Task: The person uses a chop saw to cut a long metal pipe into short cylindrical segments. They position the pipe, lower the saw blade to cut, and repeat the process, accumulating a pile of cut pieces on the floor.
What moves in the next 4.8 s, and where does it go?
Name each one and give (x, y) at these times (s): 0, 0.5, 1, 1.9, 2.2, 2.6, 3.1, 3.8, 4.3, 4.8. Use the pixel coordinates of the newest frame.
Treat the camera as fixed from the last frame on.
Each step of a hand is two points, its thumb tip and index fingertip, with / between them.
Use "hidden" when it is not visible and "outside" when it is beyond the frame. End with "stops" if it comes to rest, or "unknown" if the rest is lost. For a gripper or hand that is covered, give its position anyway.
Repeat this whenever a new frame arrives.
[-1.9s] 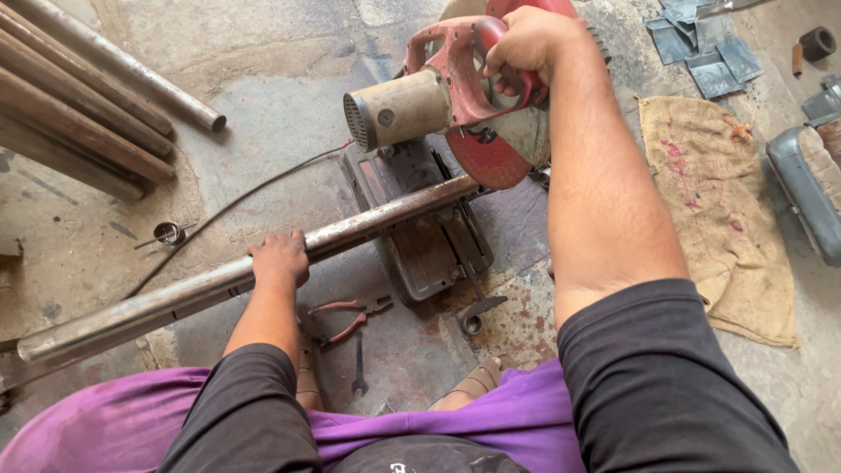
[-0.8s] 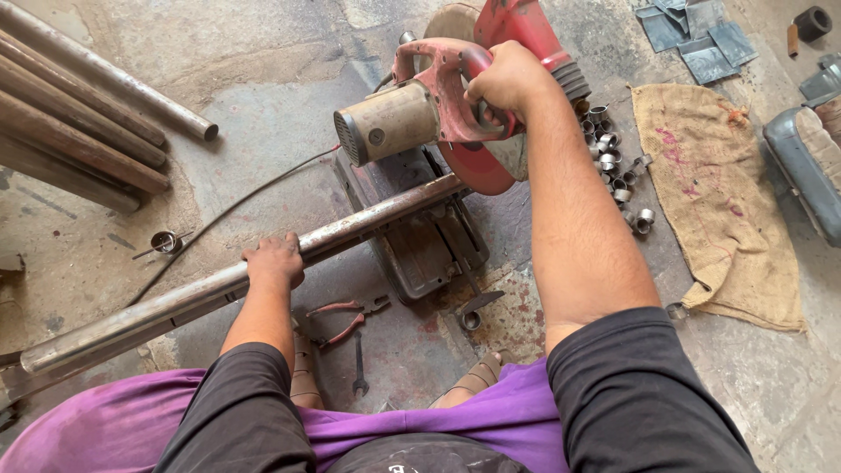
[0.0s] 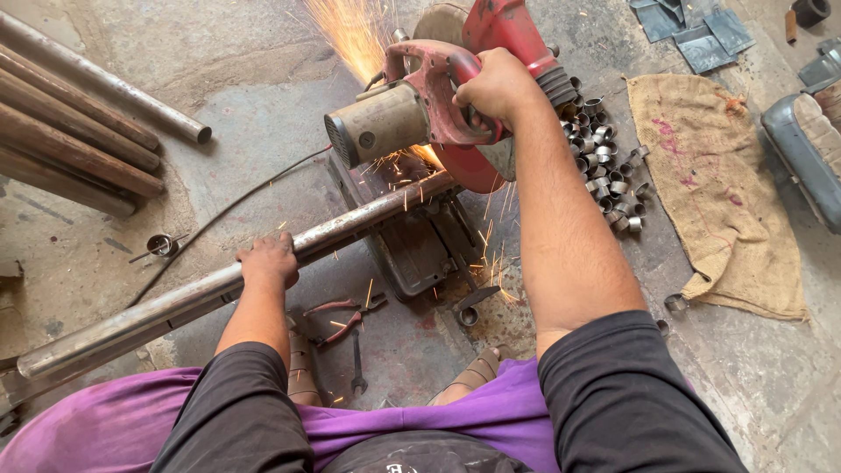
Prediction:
red chop saw: (444, 116) (445, 117) (446, 120) (447, 121) (449, 123) (447, 124) (450, 128) (451, 131) (451, 136) (452, 139)
right hand: (458, 101)/(460, 90) (458, 102)/(462, 94) (458, 104)/(463, 91) (461, 110)/(465, 95) (463, 112)/(467, 98) (465, 117)/(467, 104) (468, 126)/(470, 110) (472, 137)/(475, 119) (472, 145)/(476, 129) (472, 153)/(476, 135)

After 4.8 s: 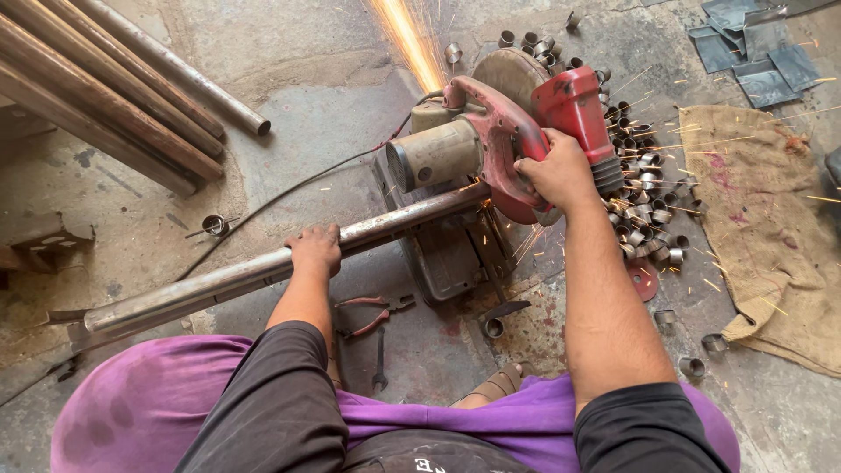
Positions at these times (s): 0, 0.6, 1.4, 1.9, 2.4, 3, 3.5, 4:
red chop saw: (499, 150) (501, 154) (501, 157) (501, 165) (496, 104) (494, 94) (489, 90) (487, 93)
left hand: (328, 245)/(332, 229) (328, 245)/(332, 228) (329, 243)/(332, 224) (327, 244)/(331, 225) (317, 254)/(322, 233) (312, 254)/(316, 232) (384, 234)/(381, 211) (415, 152)/(408, 98)
right hand: (518, 165)/(524, 148) (518, 171)/(524, 151) (520, 177)/(528, 156) (519, 189)/(526, 165) (507, 72)/(513, 64) (500, 39)/(502, 43) (498, 19)/(499, 28) unknown

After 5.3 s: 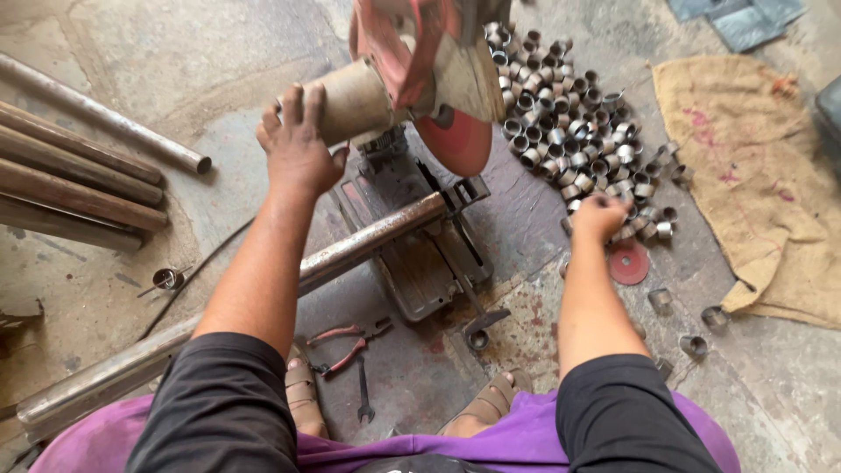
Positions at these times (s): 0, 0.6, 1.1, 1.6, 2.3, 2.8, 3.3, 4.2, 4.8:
red chop saw: (410, 87) (413, 114) (420, 116) (415, 115) (417, 120) (420, 126) stops
long steel pipe: (240, 306) (240, 306) (230, 300) (258, 288) stops
left hand: (344, 153)/(318, 86) (361, 192)/(343, 122) (298, 276)/(279, 237) (289, 285)/(287, 259) (299, 286)/(289, 259) stops
right hand: (604, 190)/(619, 191) (416, 71)/(436, 35) (441, 86)/(441, 73) (427, 86)/(423, 70) (430, 100)/(432, 86) (437, 111)/(440, 95) (438, 113)/(440, 96) (439, 117)/(442, 101) (442, 123)/(444, 108)

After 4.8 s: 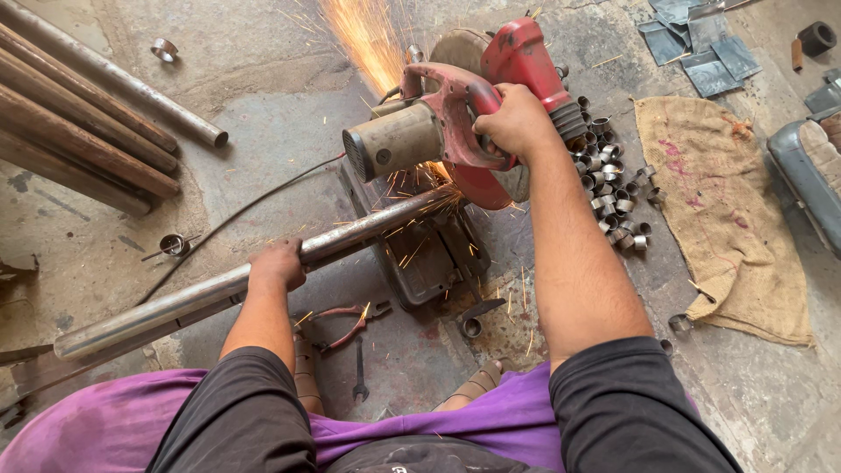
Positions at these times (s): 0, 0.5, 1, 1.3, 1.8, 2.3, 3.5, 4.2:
red chop saw: (457, 133) (460, 136) (461, 142) (461, 145) (462, 148) (463, 152) (463, 158) (467, 158)
right hand: (477, 127)/(479, 113) (480, 136)/(482, 120) (484, 144)/(482, 123) (484, 148)/(483, 124) (482, 156)/(484, 129) (483, 164)/(485, 139) (484, 177)/(488, 151) (487, 180)/(490, 155)

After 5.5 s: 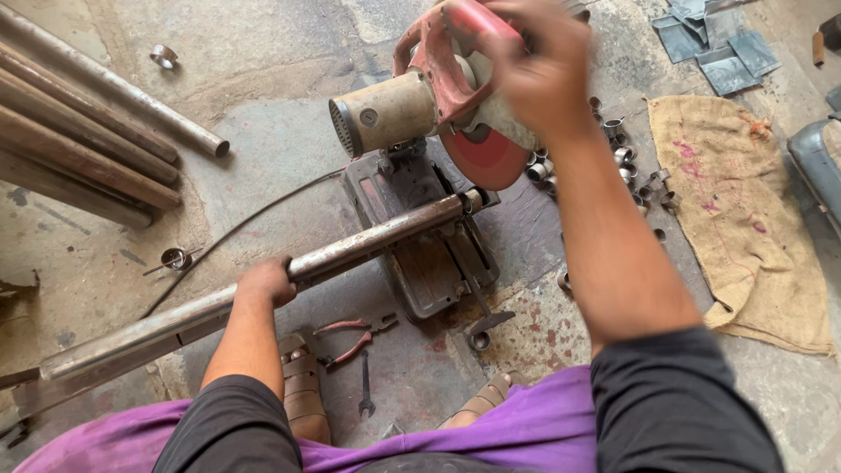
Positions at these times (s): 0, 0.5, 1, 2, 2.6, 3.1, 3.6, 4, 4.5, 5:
red chop saw: (453, 100) (446, 92) (446, 92) hidden (464, 124) (462, 138) stops
long steel pipe: (259, 284) (262, 284) (271, 279) stops
left hand: (290, 289)/(288, 269) (291, 291)/(289, 270) (306, 286)/(298, 260) (324, 279)/(312, 258) stops
right hand: (507, 58)/(511, 36) (501, 250)/(493, 245) (533, 231)/(538, 219) unknown

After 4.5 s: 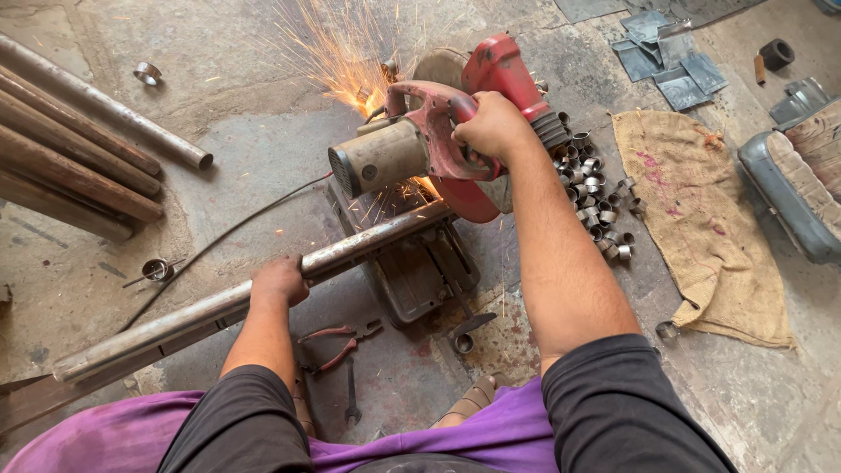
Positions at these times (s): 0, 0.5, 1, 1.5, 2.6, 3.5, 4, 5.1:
red chop saw: (443, 147) (442, 149) (443, 150) (444, 153) (446, 159) (447, 167) stops
right hand: (456, 137)/(460, 126) (456, 139)/(458, 126) (459, 143)/(463, 129) (460, 149)/(463, 135) (465, 164)/(467, 143) (468, 177)/(472, 154) (469, 182)/(473, 157) (467, 190)/(474, 165)

